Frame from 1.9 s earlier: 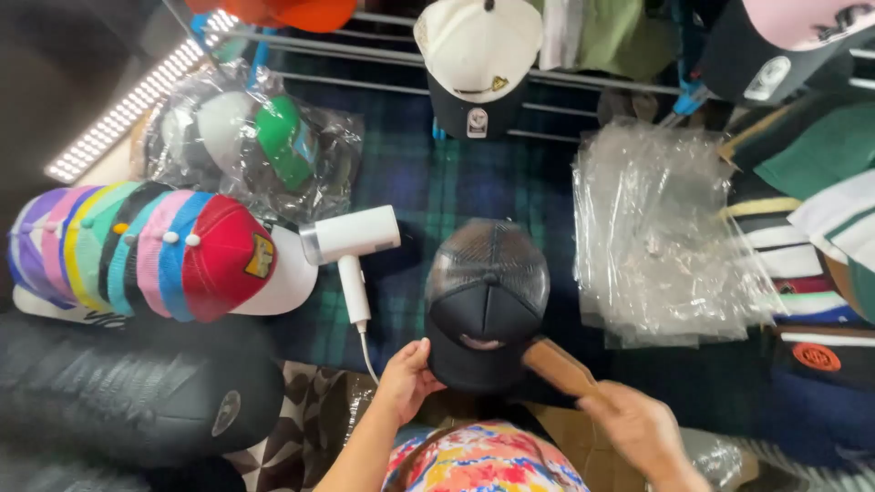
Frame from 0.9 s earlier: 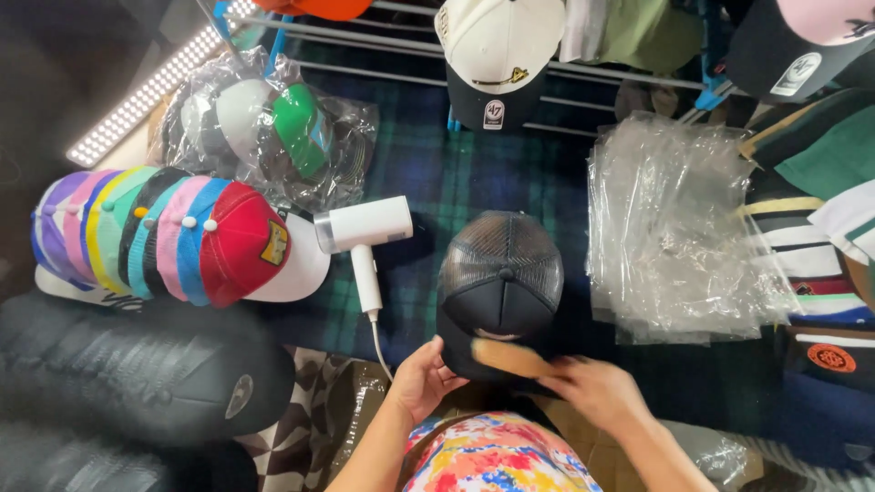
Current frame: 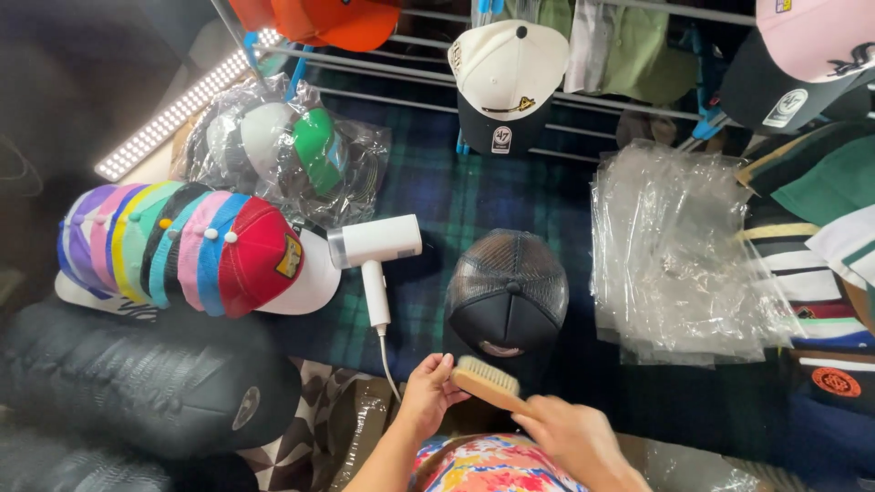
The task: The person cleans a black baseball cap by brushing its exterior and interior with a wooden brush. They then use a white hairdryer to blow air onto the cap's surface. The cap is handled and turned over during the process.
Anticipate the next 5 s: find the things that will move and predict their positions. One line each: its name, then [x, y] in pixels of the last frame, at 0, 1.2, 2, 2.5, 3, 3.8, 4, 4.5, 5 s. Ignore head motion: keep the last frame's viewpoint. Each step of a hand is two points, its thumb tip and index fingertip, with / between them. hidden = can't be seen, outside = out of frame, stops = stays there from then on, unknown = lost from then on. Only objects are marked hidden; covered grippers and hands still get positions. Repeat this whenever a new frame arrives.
wooden brush: [489, 385] [530, 359] [526, 338] [602, 340] [579, 314] [579, 327] [533, 303] [548, 241] [548, 241]
left hand: [450, 355]/[446, 367] [450, 356]/[452, 368] [448, 354]/[446, 367] [447, 356]/[448, 364] [526, 345]/[515, 313] stops
right hand: [519, 420]/[529, 417] [560, 403]/[562, 400] [543, 373]/[548, 368] [610, 379]/[597, 388] [589, 350]/[573, 356] [591, 361]/[591, 352] [561, 352]/[569, 314] [574, 267]/[576, 250] [576, 267]/[575, 253]

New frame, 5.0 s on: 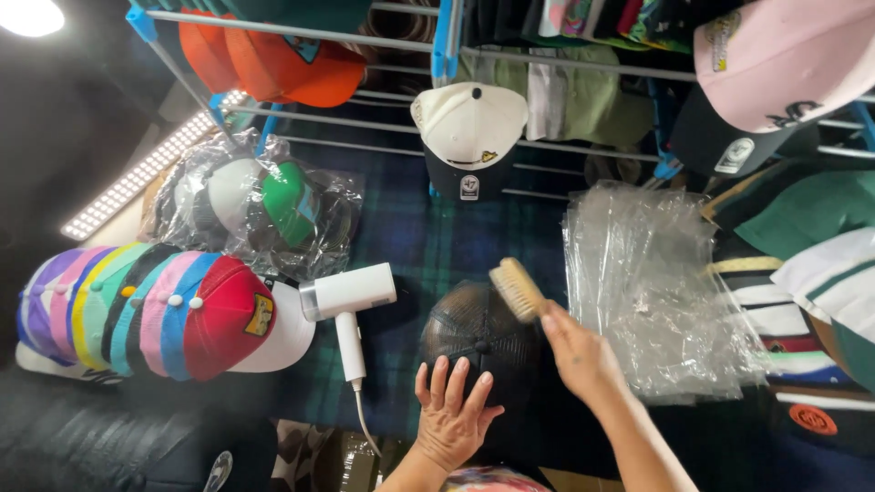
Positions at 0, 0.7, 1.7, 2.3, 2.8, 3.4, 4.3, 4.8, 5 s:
wooden brush: [520, 291] [532, 300] [544, 319] [553, 373] [545, 315] [512, 351] [495, 338] [480, 270] [448, 271]
left hand: [501, 407]/[489, 377] [503, 405]/[491, 376] [502, 407]/[489, 377] [503, 403]/[491, 375] [503, 405]/[491, 376] [504, 408]/[492, 375] [469, 356]/[471, 328] [456, 274]/[452, 280] [426, 278]/[423, 283]
right hand: [547, 319]/[548, 301] [554, 313]/[555, 308] [564, 336]/[557, 340] [561, 413]/[541, 419] [565, 342]/[556, 350] [542, 394]/[542, 393] [463, 403]/[455, 392] [458, 392]/[453, 389] [462, 392]/[457, 390]

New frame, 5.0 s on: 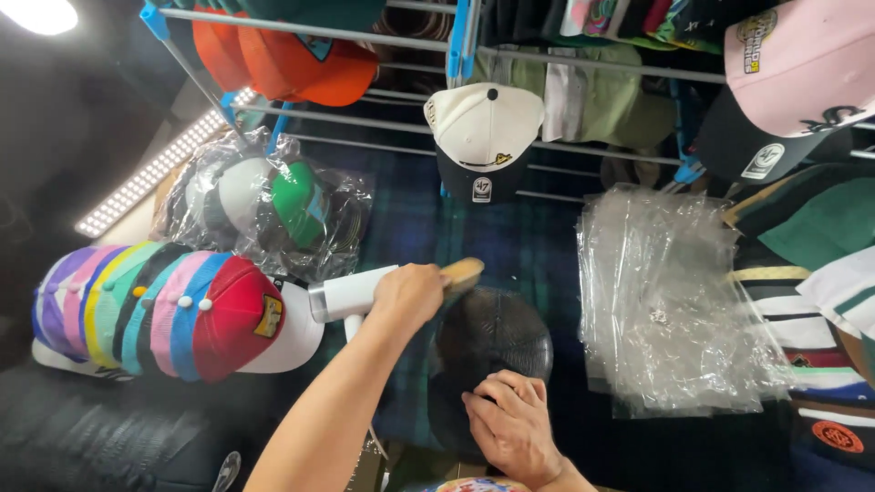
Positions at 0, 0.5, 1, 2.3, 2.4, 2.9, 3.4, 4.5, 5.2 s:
wooden brush: [458, 275] [449, 306] [414, 345] [485, 346] [460, 306] [425, 308] [486, 286] [522, 333] [418, 356]
left hand: [436, 281]/[433, 285] [431, 338]/[416, 347] [400, 384]/[410, 384] [453, 374]/[448, 350] [437, 336]/[424, 309] [391, 336]/[398, 334] [457, 303]/[449, 301] [493, 339]/[483, 324] [409, 392]/[408, 398]
right hand: [470, 401]/[465, 399] [477, 405]/[473, 401] [484, 403]/[481, 388] [486, 403]/[482, 389] stops

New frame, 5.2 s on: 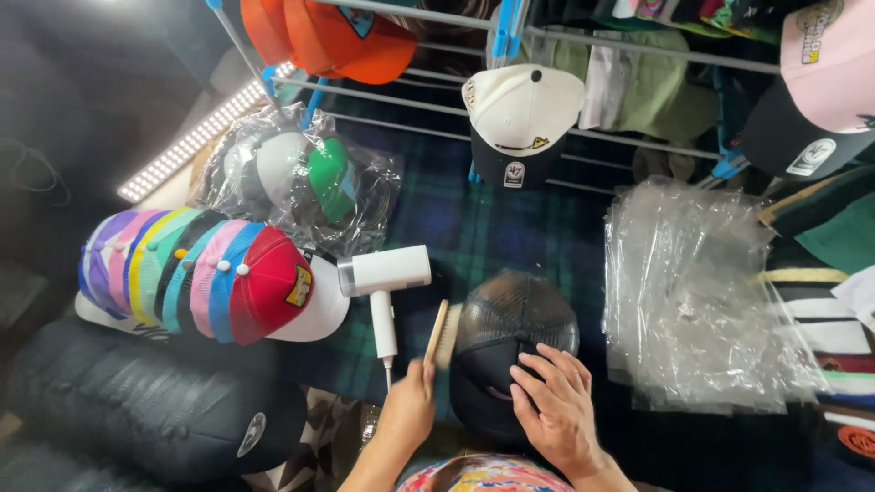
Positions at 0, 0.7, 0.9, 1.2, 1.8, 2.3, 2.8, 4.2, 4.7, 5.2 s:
wooden brush: [440, 336] [505, 309] [464, 282] [534, 272] [489, 330] [561, 325] [462, 398] [574, 435] [611, 415] [563, 368]
left hand: [430, 370]/[427, 377] [476, 334]/[470, 312] [447, 310]/[432, 313] [509, 276]/[495, 283] [498, 381]/[506, 374] [457, 398]/[455, 395] [409, 391]/[458, 404] [465, 404]/[457, 407] [462, 407]/[447, 413] [464, 409]/[451, 418]
right hand: [515, 385]/[512, 370] [514, 386]/[509, 371] [515, 386]/[511, 371] [515, 387]/[512, 374] [501, 398]/[505, 353] [586, 380]/[595, 382] [486, 430]/[497, 425] [606, 476]/[608, 467] [630, 462]/[635, 462] [587, 419]/[599, 432]

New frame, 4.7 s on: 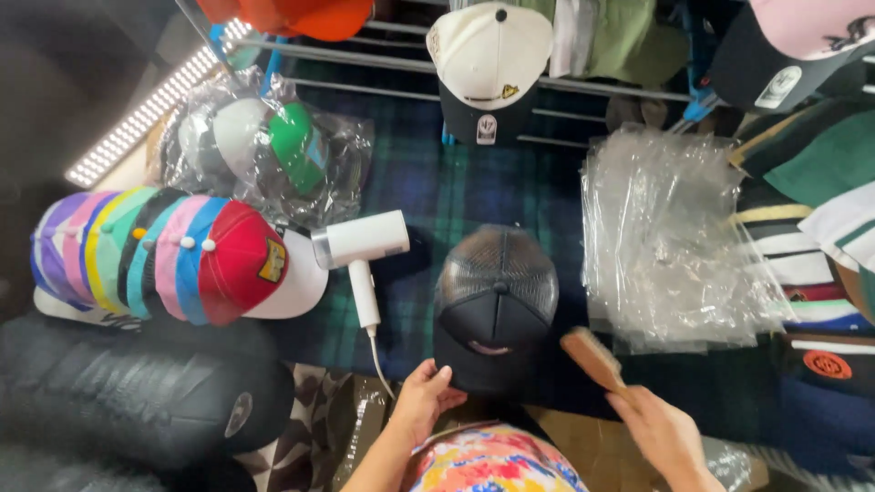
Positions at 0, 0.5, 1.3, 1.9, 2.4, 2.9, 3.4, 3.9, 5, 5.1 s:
wooden brush: [595, 361] [544, 318] [607, 351] [569, 309] [567, 294] [565, 299] [500, 271] [507, 257] [571, 296] [571, 294]
left hand: [450, 369]/[436, 376] [451, 370]/[439, 380] [447, 369]/[436, 375] [509, 351]/[499, 325] stops
right hand: [614, 402]/[620, 402] [570, 363]/[582, 375] [623, 394]/[631, 395] [573, 349]/[556, 353] [576, 333]/[566, 340] [580, 349]/[585, 342] [536, 309]/[541, 287] [535, 287]/[547, 297] [585, 327]/[576, 347] [583, 333]/[579, 352]

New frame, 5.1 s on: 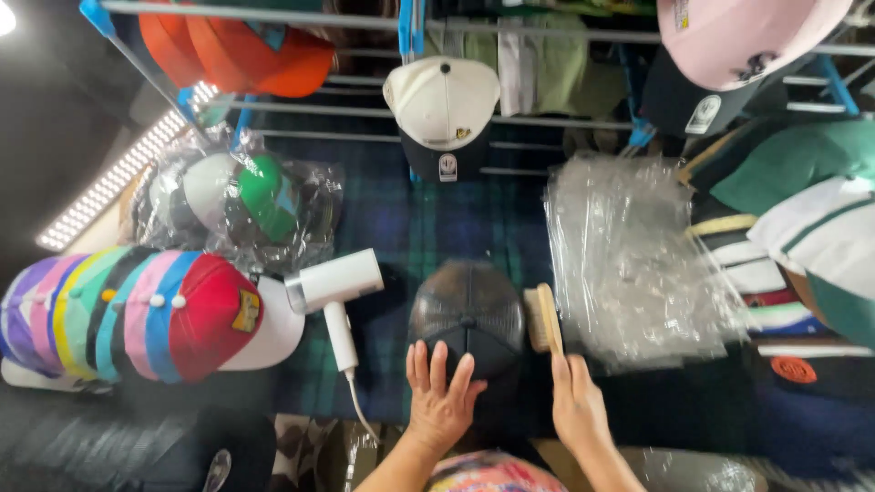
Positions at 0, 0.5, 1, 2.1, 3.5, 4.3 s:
wooden brush: [545, 321] [523, 346] [466, 281] [447, 281] [409, 384] [530, 414]
left hand: [483, 382]/[471, 359] [508, 407]/[497, 367] [443, 293]/[436, 278] [427, 312]/[416, 284] [433, 411]/[425, 424] [427, 371]/[422, 387]
right hand: [559, 360]/[558, 379] [526, 402]/[531, 388] [472, 381]/[469, 360] [470, 376]/[466, 363] [438, 440]/[432, 428] [563, 440]/[564, 428]

